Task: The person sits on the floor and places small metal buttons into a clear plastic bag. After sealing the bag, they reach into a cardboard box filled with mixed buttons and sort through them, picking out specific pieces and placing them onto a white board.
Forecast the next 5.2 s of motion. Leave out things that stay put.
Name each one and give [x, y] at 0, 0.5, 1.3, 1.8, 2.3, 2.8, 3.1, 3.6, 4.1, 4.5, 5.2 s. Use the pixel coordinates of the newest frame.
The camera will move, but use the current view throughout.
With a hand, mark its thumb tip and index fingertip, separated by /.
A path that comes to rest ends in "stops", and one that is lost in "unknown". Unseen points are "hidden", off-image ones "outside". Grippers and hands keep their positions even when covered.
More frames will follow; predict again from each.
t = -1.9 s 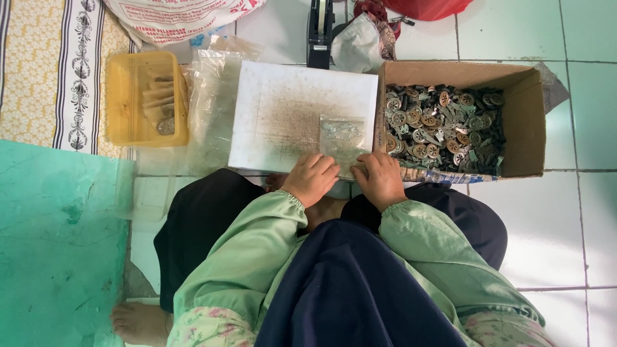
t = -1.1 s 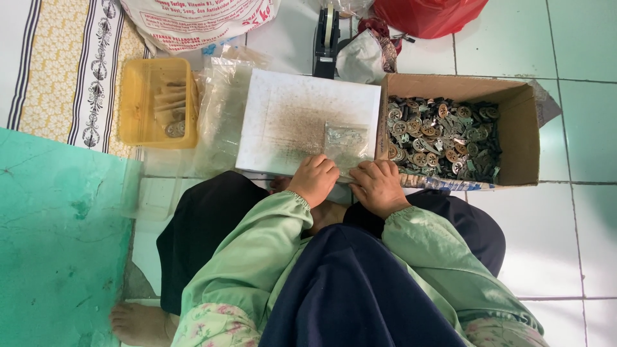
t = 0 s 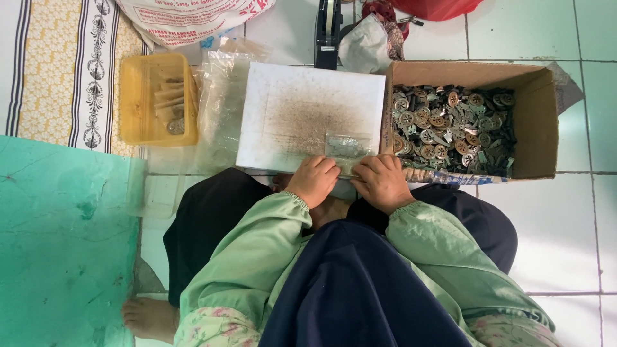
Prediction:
small clear plastic bag of metal pieces: [347, 153] [347, 154] [346, 155] [347, 153] [346, 153] [347, 153] [341, 143] [338, 139] [337, 145] stops
left hand: [337, 178]/[335, 173] [336, 174]/[332, 173] [343, 184]/[349, 159] [338, 192]/[345, 160] [335, 190]/[345, 160] [338, 189]/[346, 161] [338, 182]/[342, 147] [345, 183]/[338, 142] [343, 187]/[337, 141] [345, 188]/[337, 143] [342, 188]/[337, 147]
right hand: [352, 181]/[355, 170] [354, 179]/[356, 169] [354, 160]/[355, 151] [340, 189]/[348, 152] [342, 193]/[349, 153] [344, 200]/[355, 159] [343, 186]/[350, 145] [350, 89]/[350, 81] [330, 44]/[333, 49] [334, 42]/[336, 47] [336, 60]/[339, 54]

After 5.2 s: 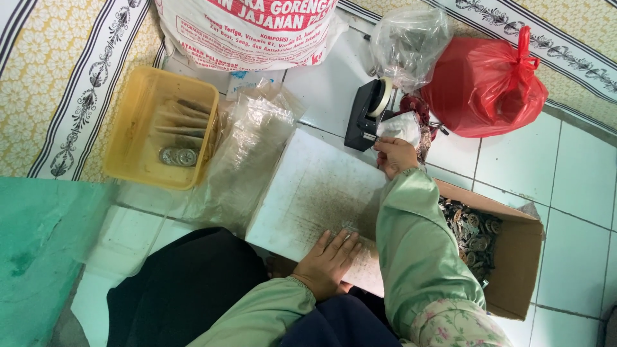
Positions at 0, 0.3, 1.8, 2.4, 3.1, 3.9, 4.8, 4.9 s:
small clear plastic bag of metal pieces: [355, 239] [355, 240] [362, 232] [366, 236] stops
strip of clear tape: [373, 139] [369, 148] [369, 234] [372, 229] [368, 234] hidden hidden hidden
left hand: [351, 287]/[360, 245] [350, 287]/[360, 245] [351, 277]/[362, 239] [360, 258]/[365, 237] [362, 238]/[356, 239] [353, 248]/[357, 241] [355, 242]/[356, 240] [356, 242]/[355, 242]
right hand: [374, 145]/[378, 139] [367, 149]/[380, 142] [375, 239]/[380, 231] [375, 232]/[380, 228] [372, 241]/[377, 236] [366, 254]/[374, 231] [369, 253]/[372, 237] [372, 249]/[372, 240]

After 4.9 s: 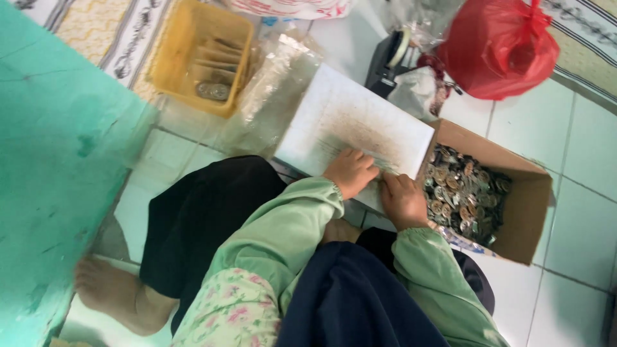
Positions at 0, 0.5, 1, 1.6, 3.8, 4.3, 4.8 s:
small clear plastic bag of metal pieces: [380, 169] [332, 124] [216, 68] hidden hidden hidden hidden
left hand: [369, 176]/[368, 175] [321, 115]/[322, 119] [167, 69]/[158, 77] [214, 53]/[211, 48] [516, 191]/[516, 175] unknown
right hand: [383, 183]/[384, 174] [339, 129]/[339, 124] [222, 66]/[222, 61] [242, 82]/[240, 79] [423, 189]/[428, 182] [432, 181]/[435, 175] [468, 192]/[469, 186]

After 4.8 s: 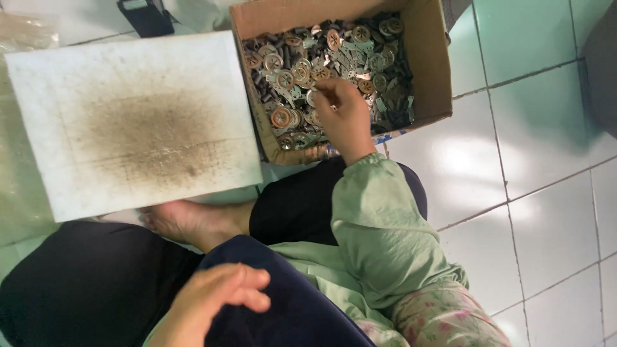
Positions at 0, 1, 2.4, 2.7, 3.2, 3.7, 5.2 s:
left hand: [248, 327]/[236, 259] [299, 144]/[288, 143] [297, 142]/[304, 127] [295, 142]/[303, 127] [300, 143]/[308, 120] [307, 147]/[306, 124] [308, 142]/[311, 124]
right hand: [315, 97]/[314, 87] [367, 103]/[370, 92] [384, 99]/[380, 98] [384, 93]/[382, 94] [327, 97]/[323, 95] [378, 89]/[374, 79] [367, 76]/[366, 74]

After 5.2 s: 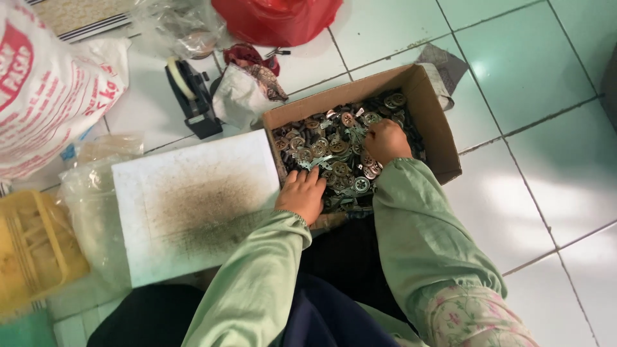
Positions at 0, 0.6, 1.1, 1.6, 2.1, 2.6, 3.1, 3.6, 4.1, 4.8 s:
left hand: [320, 196]/[322, 181] [226, 235]/[223, 217] [231, 233]/[224, 214] [295, 221]/[288, 200] [347, 183]/[348, 166] [344, 184]/[345, 168] [347, 183]/[347, 168] [345, 179]/[347, 167] [343, 178]/[347, 167] [344, 173]/[346, 161]
right hand: [369, 135]/[369, 133] [242, 209]/[237, 206] [238, 203]/[227, 194] [322, 163]/[317, 156] [369, 136]/[367, 128] [380, 154]/[382, 153] [357, 154]/[352, 139] [396, 131]/[393, 120] [396, 126]/[390, 117] [379, 147]/[378, 147]

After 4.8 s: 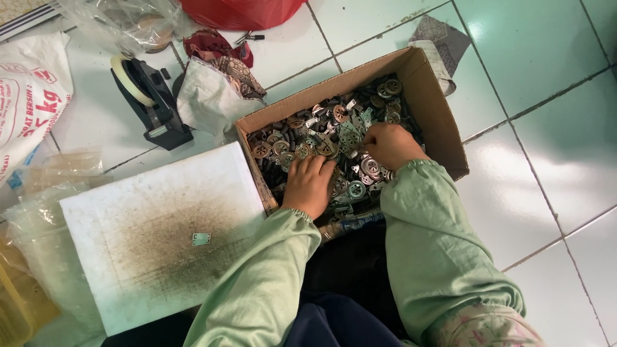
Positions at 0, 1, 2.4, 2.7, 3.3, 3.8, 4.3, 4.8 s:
small flat silver metal piece: hidden hidden [214, 227] [206, 241] stops
small flat silver metal piece: hidden hidden [201, 241] [198, 252] stops
left hand: [329, 180]/[331, 167] [323, 180]/[321, 180] [198, 253]/[197, 247] [195, 260]/[188, 250] [312, 229]/[315, 218] [340, 179]/[339, 163] [339, 174]/[336, 167] [335, 179]/[335, 165]
right hand: [367, 147]/[365, 146] [357, 117]/[358, 111] [223, 227]/[217, 221] [220, 243]/[210, 238] [377, 128]/[376, 122] [387, 126]/[387, 117] [376, 131]/[380, 118] [359, 160]/[364, 155]

